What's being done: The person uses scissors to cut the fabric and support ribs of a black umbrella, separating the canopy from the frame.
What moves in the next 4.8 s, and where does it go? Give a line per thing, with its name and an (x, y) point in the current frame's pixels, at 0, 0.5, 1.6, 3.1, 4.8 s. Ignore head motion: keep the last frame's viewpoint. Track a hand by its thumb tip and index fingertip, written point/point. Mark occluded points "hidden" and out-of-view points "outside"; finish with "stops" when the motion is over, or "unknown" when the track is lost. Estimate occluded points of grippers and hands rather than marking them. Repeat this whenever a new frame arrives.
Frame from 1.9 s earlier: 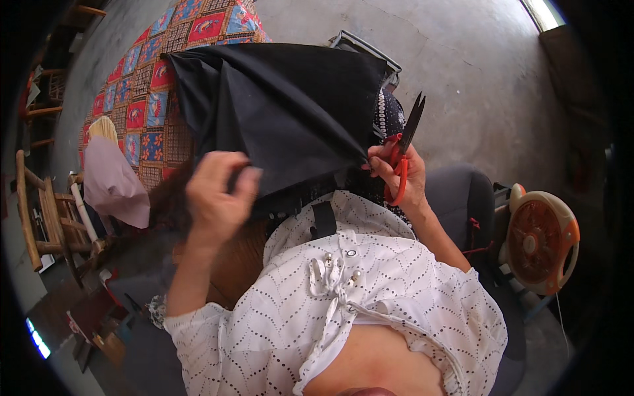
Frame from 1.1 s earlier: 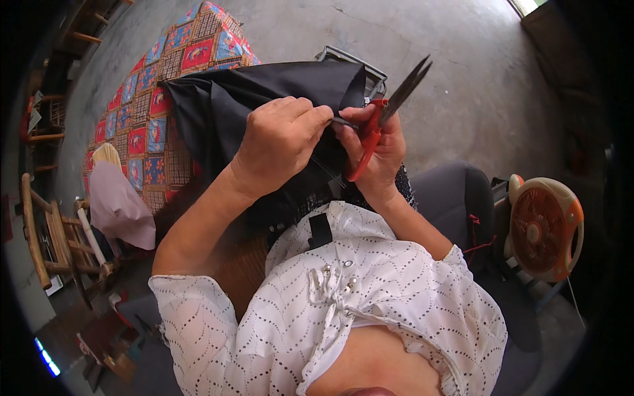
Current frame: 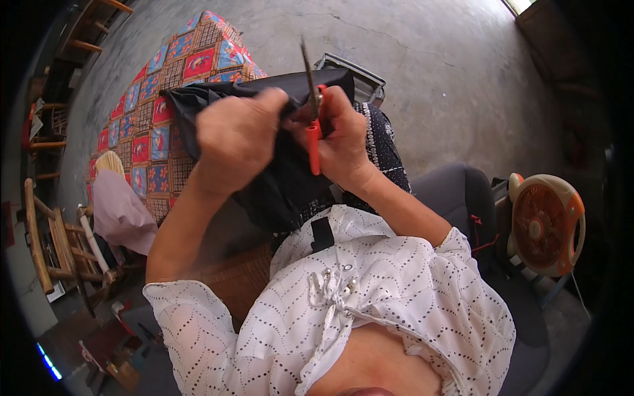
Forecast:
red-handled scissors: (315, 111) (393, 133) (370, 155) (350, 121) outside
black umbrella: (267, 134) (222, 149) (254, 141) (251, 128) (208, 120)
left hand: (268, 105)/(282, 87) (103, 120)/(103, 112) (322, 162)/(332, 145) (301, 126)/(313, 117) (67, 44)/(70, 39)
right hand: (294, 121)/(311, 108) (357, 143)/(364, 136) (344, 172)/(352, 164) (310, 130)/(331, 116) outside

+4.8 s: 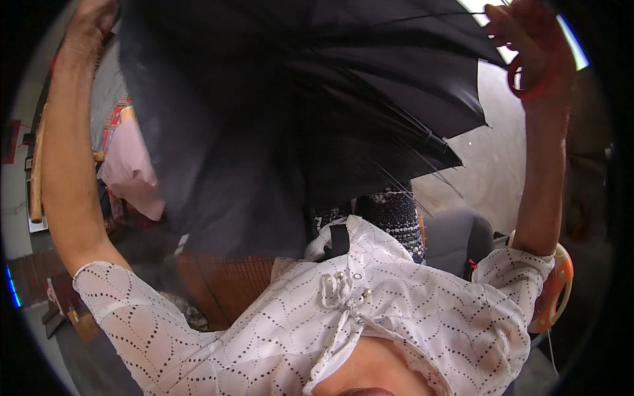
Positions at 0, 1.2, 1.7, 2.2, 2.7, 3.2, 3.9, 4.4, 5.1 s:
red-handled scissors: (525, 49) (498, 102) (525, 90) (444, 61) (463, 23) (415, 84) (319, 202) (339, 230) (334, 231)
black umbrella: (292, 99) (327, 120) (290, 128) (309, 124) (299, 111) (278, 152) (269, 183) (268, 194) (260, 197)
left hand: outside (253, 137)/(255, 118) (188, 101)/(186, 81) (247, 109)/(254, 104) (220, 118)/(227, 106) (225, 146)/(242, 147) (225, 223)/(234, 208) (221, 229)/(236, 215) (219, 237)/(239, 223)
right hand: (489, 7)/(515, 11) (464, 109)/(476, 102) (514, 85)/(516, 87) (428, 73)/(434, 74) (440, 17)/(447, 28) outside/(381, 6) (322, 198)/(323, 233) (346, 216)/(357, 261) (341, 218)/(353, 264)

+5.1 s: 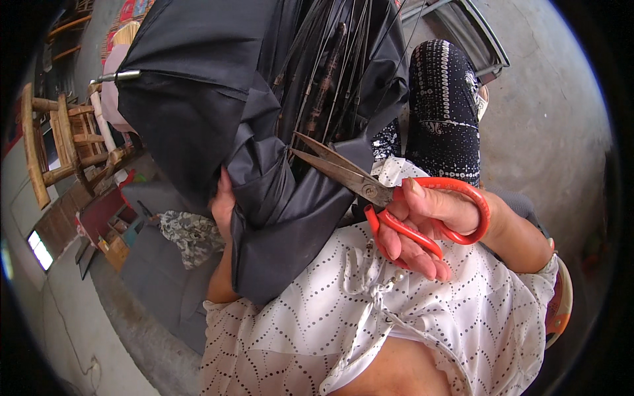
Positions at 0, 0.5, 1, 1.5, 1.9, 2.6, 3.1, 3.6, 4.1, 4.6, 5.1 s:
red-handled scissors: (384, 196) (377, 196) (358, 210) (394, 207) (377, 210) (394, 222) (368, 225) (382, 206) (411, 113) (340, 116) (348, 102)
black umbrella: (277, 114) (277, 114) (267, 113) (255, 118) (260, 119) (271, 120) (273, 123) (276, 128) (281, 134) (281, 131) (280, 126)
left hand: (221, 174)/(248, 151) (218, 178)/(249, 154) (217, 189)/(250, 162) (194, 185)/(229, 153) (202, 192)/(242, 161) (210, 178)/(257, 161) unknown
right hand: (399, 175)/(404, 254) (390, 171)/(392, 250) (385, 173)/(369, 268) (421, 181)/(421, 264) (395, 183)/(410, 261) (419, 207)/(419, 268) (390, 224)/(386, 273) (395, 203)/(396, 262) (387, 166)/(399, 151) (340, 148)/(336, 128) (356, 132)/(356, 110)

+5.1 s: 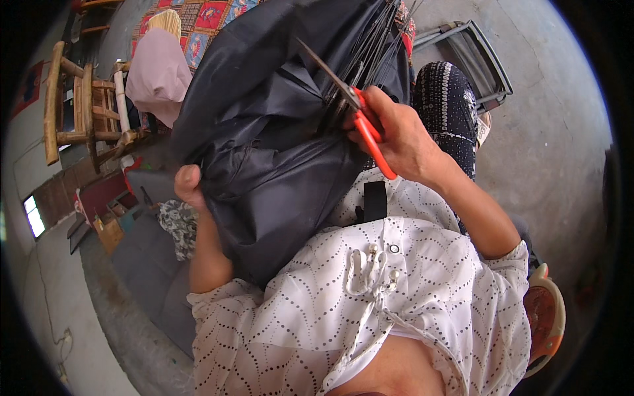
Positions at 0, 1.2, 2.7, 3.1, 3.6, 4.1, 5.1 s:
red-handled scissors: (356, 106) (419, 152) (361, 179) (363, 177) (358, 181) (354, 185) (399, 129)
black umbrella: (292, 119) (335, 125) (327, 122) (327, 122) (327, 122) (325, 122) (334, 125)
left hand: (192, 170)/(218, 121) (346, 186)/(326, 175) (288, 152)/(288, 152) (296, 155)/(292, 155) (300, 166)/(297, 160) (296, 168)/(291, 166) (285, 184)/(283, 172)
right hand: (360, 134)/(362, 113) (376, 198)/(386, 172) (374, 153)/(381, 213) (374, 149)/(382, 214) (373, 154)/(376, 211) (366, 165)/(374, 214) (387, 162)/(394, 157)

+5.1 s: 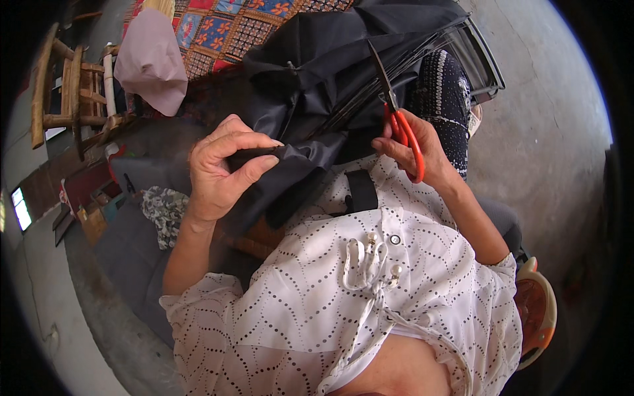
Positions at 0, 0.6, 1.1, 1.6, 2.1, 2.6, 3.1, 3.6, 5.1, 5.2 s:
red-handled scissors: (394, 109) (411, 98) (390, 97) (434, 118) (493, 134) (410, 111) (372, 107) (374, 153) (404, 196) (407, 196)
black umbrella: (327, 99) (309, 98) (326, 82) (327, 86) (323, 87) (339, 87) (330, 86) (335, 76) (354, 109) (354, 109)
left hand: (272, 160)/(271, 146) (178, 93)/(176, 86) (298, 123)/(303, 90) (255, 113)/(256, 110) (224, 93)/(224, 88) (294, 83)/(260, 98) (264, 88)/(260, 82) (268, 90)/(270, 100) (306, 190)/(317, 198) (315, 195)/(327, 207)
right hand: (381, 142)/(388, 138) (385, 125)/(409, 113) (360, 129)/(385, 118) (410, 142)/(419, 130) (471, 154)/(479, 148) (397, 149)/(414, 143) (385, 128)/(384, 173) (399, 126)/(394, 205) (425, 202)/(434, 223) (424, 207)/(432, 224)

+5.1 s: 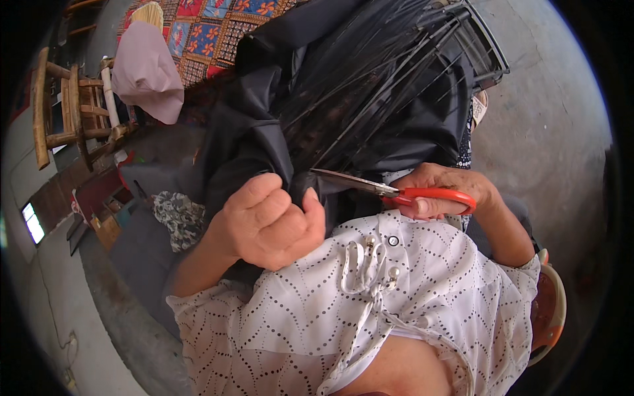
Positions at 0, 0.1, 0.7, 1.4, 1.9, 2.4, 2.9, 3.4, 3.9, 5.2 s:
red-handled scissors: (396, 194) (399, 194) (414, 171) (412, 162) (418, 167) (402, 159) (411, 159) (456, 132) (464, 150) (429, 157)
black umbrella: (337, 109) (336, 109) (374, 91) (360, 95) (362, 98) (367, 95) (371, 100) (365, 106) (337, 105) (350, 104)
left hand: (295, 194)/(305, 201) (304, 198)/(314, 210) (326, 153)/(345, 126) (329, 153)/(342, 129) (322, 141)/(332, 138) (324, 140)/(335, 134) (316, 147)/(324, 143) (254, 188)/(254, 173) (138, 142)/(138, 139) (339, 163)/(336, 162)
right hand: (415, 201)/(430, 219) (414, 206)/(429, 221) (433, 181)/(414, 205) (428, 159)/(426, 201) (441, 150)/(437, 206) (429, 135)/(420, 194) (422, 164)/(422, 203) (425, 159)/(446, 148) (454, 171)/(462, 159) (431, 184)/(435, 185)

